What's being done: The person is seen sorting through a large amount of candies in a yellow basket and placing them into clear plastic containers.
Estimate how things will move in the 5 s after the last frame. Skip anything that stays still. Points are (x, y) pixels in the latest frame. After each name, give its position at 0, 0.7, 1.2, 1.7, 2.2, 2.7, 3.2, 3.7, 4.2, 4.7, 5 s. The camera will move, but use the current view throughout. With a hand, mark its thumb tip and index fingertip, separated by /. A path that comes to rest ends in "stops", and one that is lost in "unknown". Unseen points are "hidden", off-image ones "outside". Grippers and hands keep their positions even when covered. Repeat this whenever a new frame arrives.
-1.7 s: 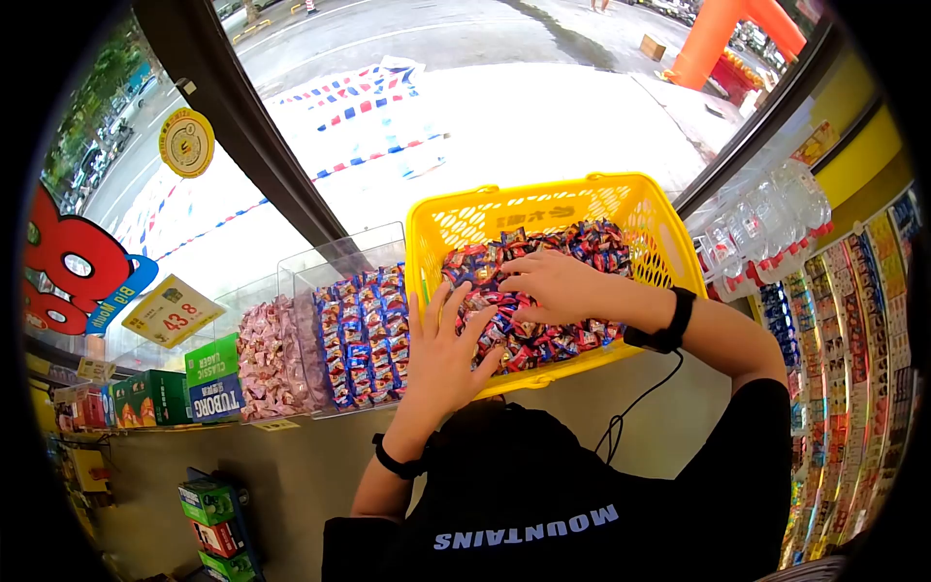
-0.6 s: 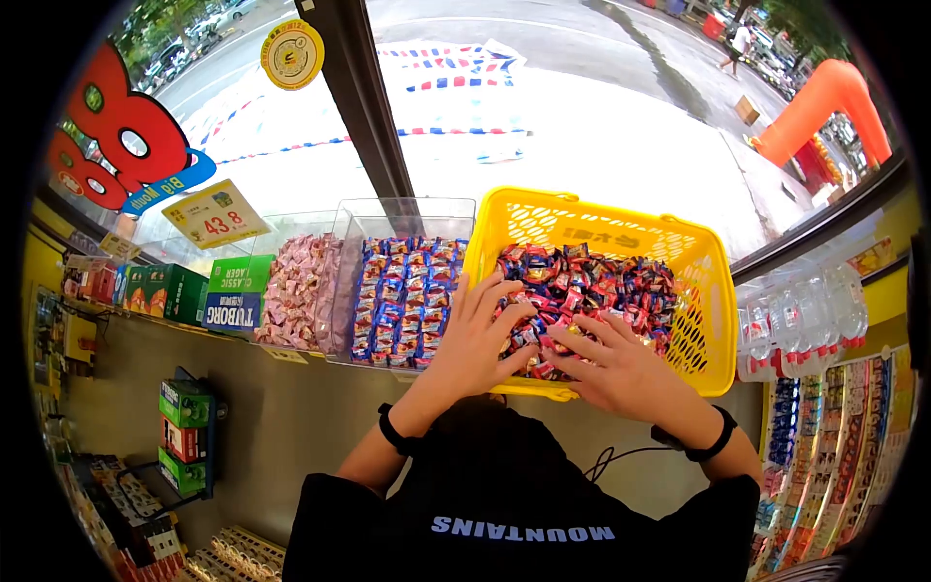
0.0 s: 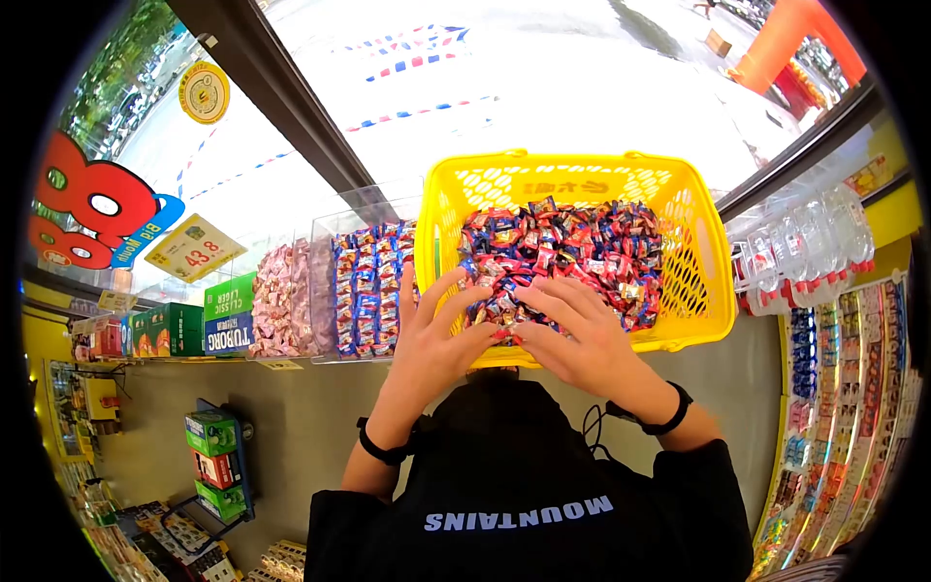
blue and red wrapped candy: (505, 333) (393, 351) (303, 343) (322, 278) hidden hidden hidden hidden hidden hidden hidden
left hand: (488, 337)/(486, 332) (391, 367)/(388, 342) (307, 335)/(296, 317) (305, 316)/(294, 282) (312, 318)/(305, 282) (306, 314)/(300, 282) (381, 336)/(377, 296) (485, 330)/(484, 285) (496, 308)/(498, 272) (493, 308)/(487, 269) (494, 308)/(489, 271)
right hand: (531, 345)/(517, 323) (402, 365)/(391, 354) (316, 342)/(301, 319) (324, 282)/(321, 270) (373, 252)/(373, 242) (329, 308)/(327, 290) (404, 349)/(402, 326) (553, 337)/(557, 311) (561, 325)/(552, 295) (503, 268)/(480, 241) (498, 273)/(477, 248)

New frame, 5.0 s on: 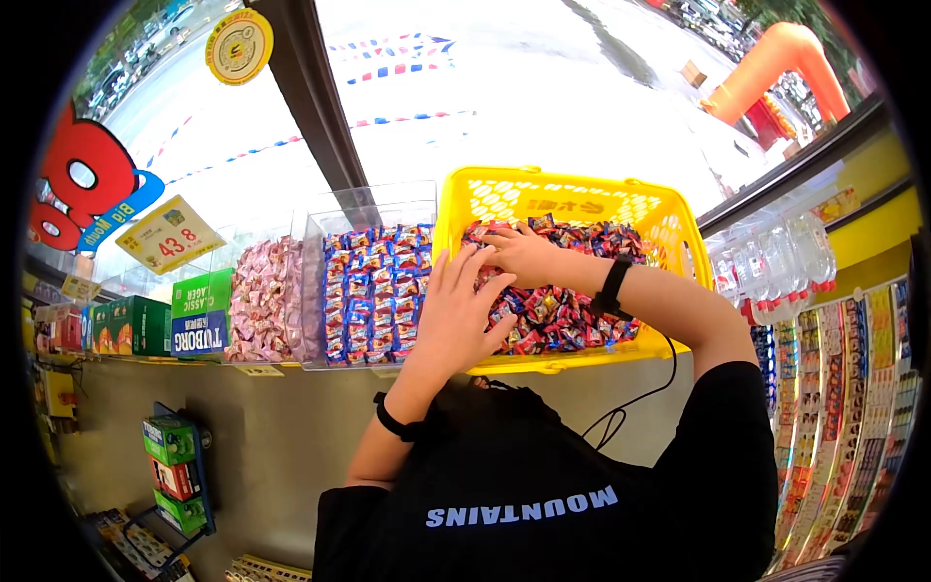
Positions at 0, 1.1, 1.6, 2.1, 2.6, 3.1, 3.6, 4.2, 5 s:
blue and red wrapped candy: hidden (523, 308) (545, 338) (519, 359) (497, 341) (502, 326) (453, 278) (375, 240) hidden
left hand: (511, 316)/(510, 279) (510, 324)/(510, 294) (528, 345)/(537, 337) (509, 373)/(511, 351) (490, 353)/(485, 340) (491, 332)/(488, 313) (436, 287)/(434, 271) (377, 250)/(373, 232) (504, 311)/(528, 280)
right hand: (496, 284)/(477, 258) (559, 364)/(536, 317) (547, 348)/(552, 328) (527, 367)/(532, 352) (506, 347)/(511, 334) (508, 322)/(517, 315) (509, 320)/(514, 306) (506, 319)/(513, 303) (546, 333)/(551, 313)

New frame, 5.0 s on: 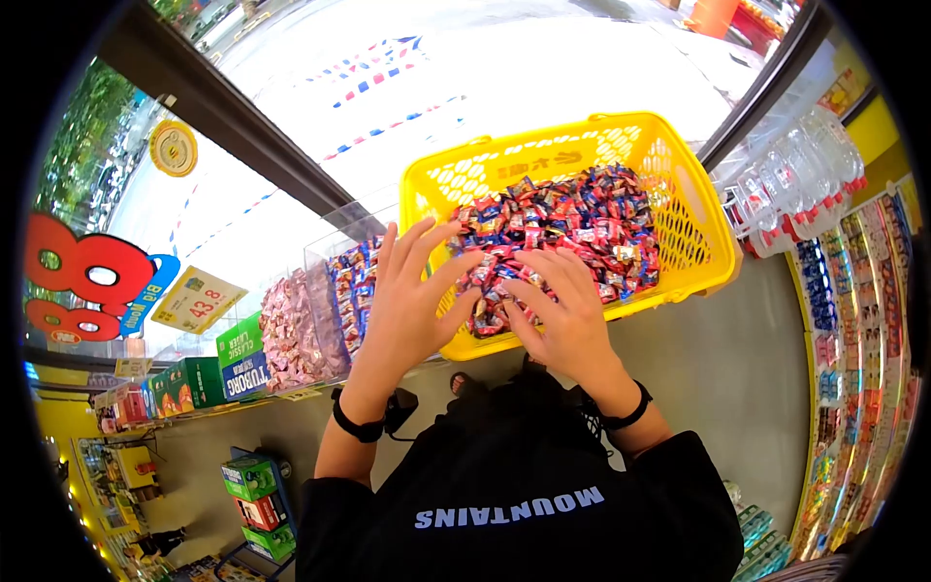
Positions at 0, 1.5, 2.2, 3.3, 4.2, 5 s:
left hand: (467, 292)/(477, 256) (512, 292)/(512, 255) (583, 203)/(582, 182) (601, 214)/(584, 184) (640, 288)/(673, 240) (615, 297)/(624, 280)
right hand: (516, 305)/(512, 284) (610, 285)/(610, 261) (668, 270)/(670, 253) (670, 261)/(676, 241) (668, 252)/(683, 230) (634, 294)/(638, 280)

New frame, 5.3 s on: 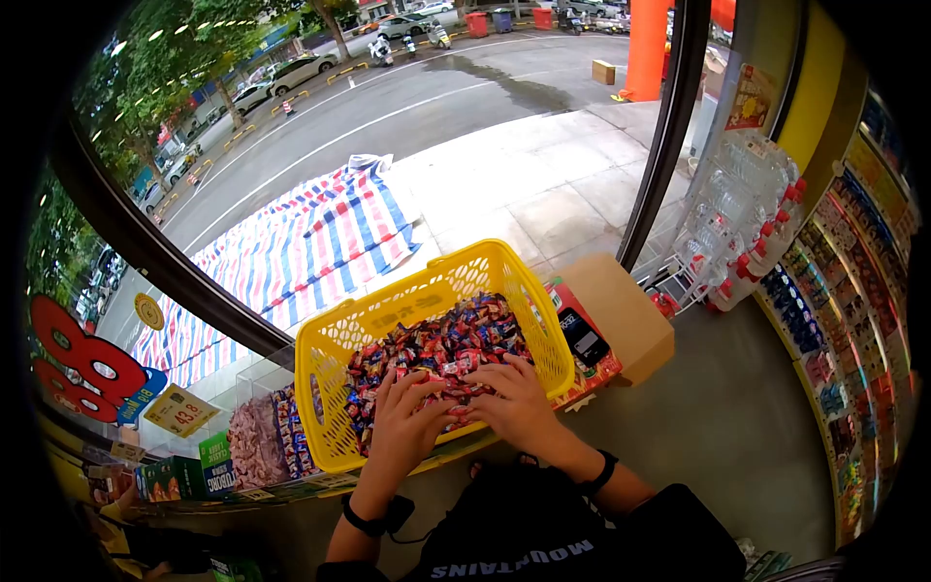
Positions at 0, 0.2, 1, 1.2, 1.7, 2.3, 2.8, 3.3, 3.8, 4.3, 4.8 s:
blue and red wrapped candy: (460, 410) (479, 403) (402, 452) (376, 476) (372, 537) (324, 526) (277, 471) (285, 395) (313, 394) hidden hidden
left hand: (448, 420)/(449, 405) (468, 415)/(471, 391) (392, 452)/(389, 441) (371, 486)/(361, 465) (365, 533)/(373, 521) (318, 524)/(320, 519) (272, 468)/(272, 465) (284, 400)/(281, 396) (309, 394)/(308, 386) (320, 379)/(320, 376) (290, 404)/(289, 385)
right hand: (472, 415)/(474, 405) (490, 408)/(492, 396) (416, 462)/(420, 456) (388, 486)/(380, 485) (388, 545)/(380, 542) (342, 532)/(332, 530) (295, 488)/(282, 480) (296, 484)/(284, 478) (301, 487)/(288, 480) (308, 488)/(297, 482) (308, 474)/(296, 464)

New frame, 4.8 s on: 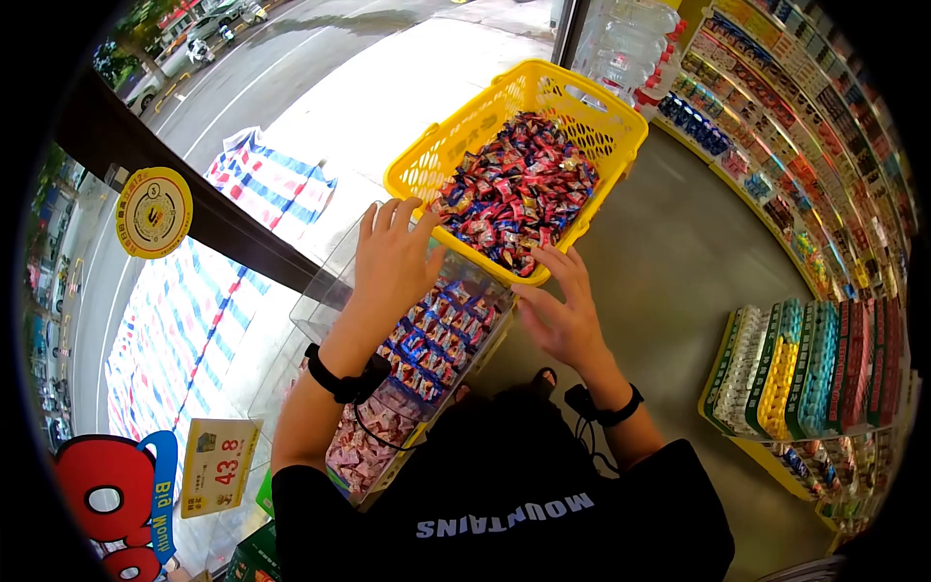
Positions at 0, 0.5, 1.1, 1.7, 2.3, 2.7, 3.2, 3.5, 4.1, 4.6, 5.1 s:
blue and red wrapped candy: hidden hidden hidden hidden hidden (585, 165) (581, 200) (529, 264) (430, 354) (416, 326) hidden
left hand: (437, 248)/(432, 218) (530, 258)/(529, 205) (577, 156)/(576, 116) (521, 148)/(519, 141) (537, 151)/(533, 149) (578, 165)/(580, 157) (576, 216)/(564, 196) (517, 281)/(510, 255) (422, 370)/(416, 344) (402, 351)/(388, 317) (404, 355)/(391, 318)
right hand: (525, 303)/(518, 287) (545, 271)/(550, 236) (598, 187)/(598, 160) (588, 178)/(589, 154) (591, 172)/(591, 152) (590, 178)/(593, 157) (602, 202)/(594, 186) (554, 263)/(547, 248) (441, 358)/(428, 339) (422, 321)/(424, 309) (410, 269)/(415, 260)

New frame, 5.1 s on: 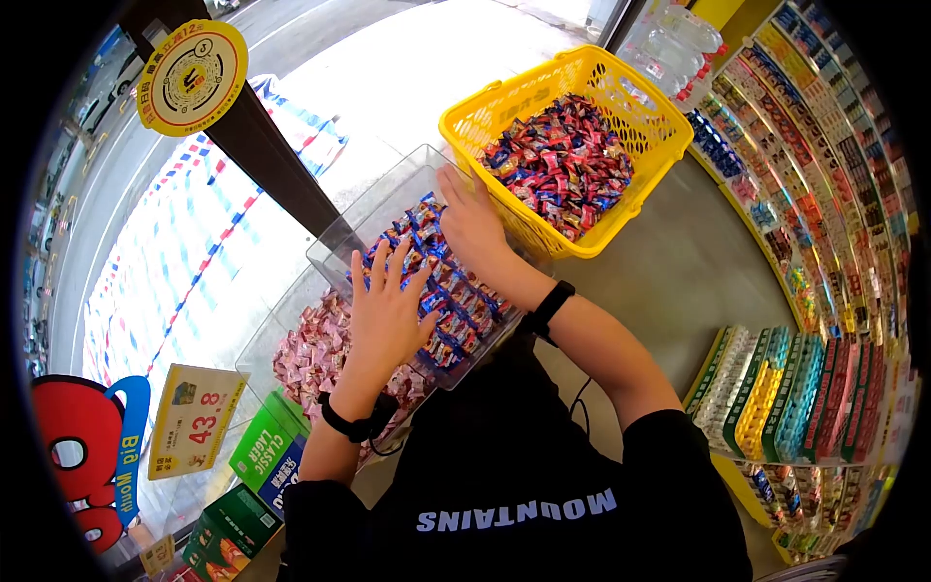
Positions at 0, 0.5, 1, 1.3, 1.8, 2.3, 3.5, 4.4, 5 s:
blue and red wrapped candy: hidden hidden hidden hidden hidden hidden (576, 144) (489, 278) (420, 320)
left hand: (433, 313)/(425, 270) (434, 310)/(426, 269) (426, 301)/(421, 267) (466, 278)/(452, 227) (561, 175)/(573, 124) (538, 154)/(539, 149) (575, 148)/(576, 144) (481, 296)/(475, 267) (418, 336)/(405, 316)
right hand: (447, 223)/(452, 215) (477, 293)/(467, 269) (528, 313)/(511, 286) (574, 265)/(560, 234) (616, 191)/(614, 166) (612, 164)/(610, 148) (610, 167)/(611, 151) (519, 286)/(512, 271) (441, 330)/(427, 300)

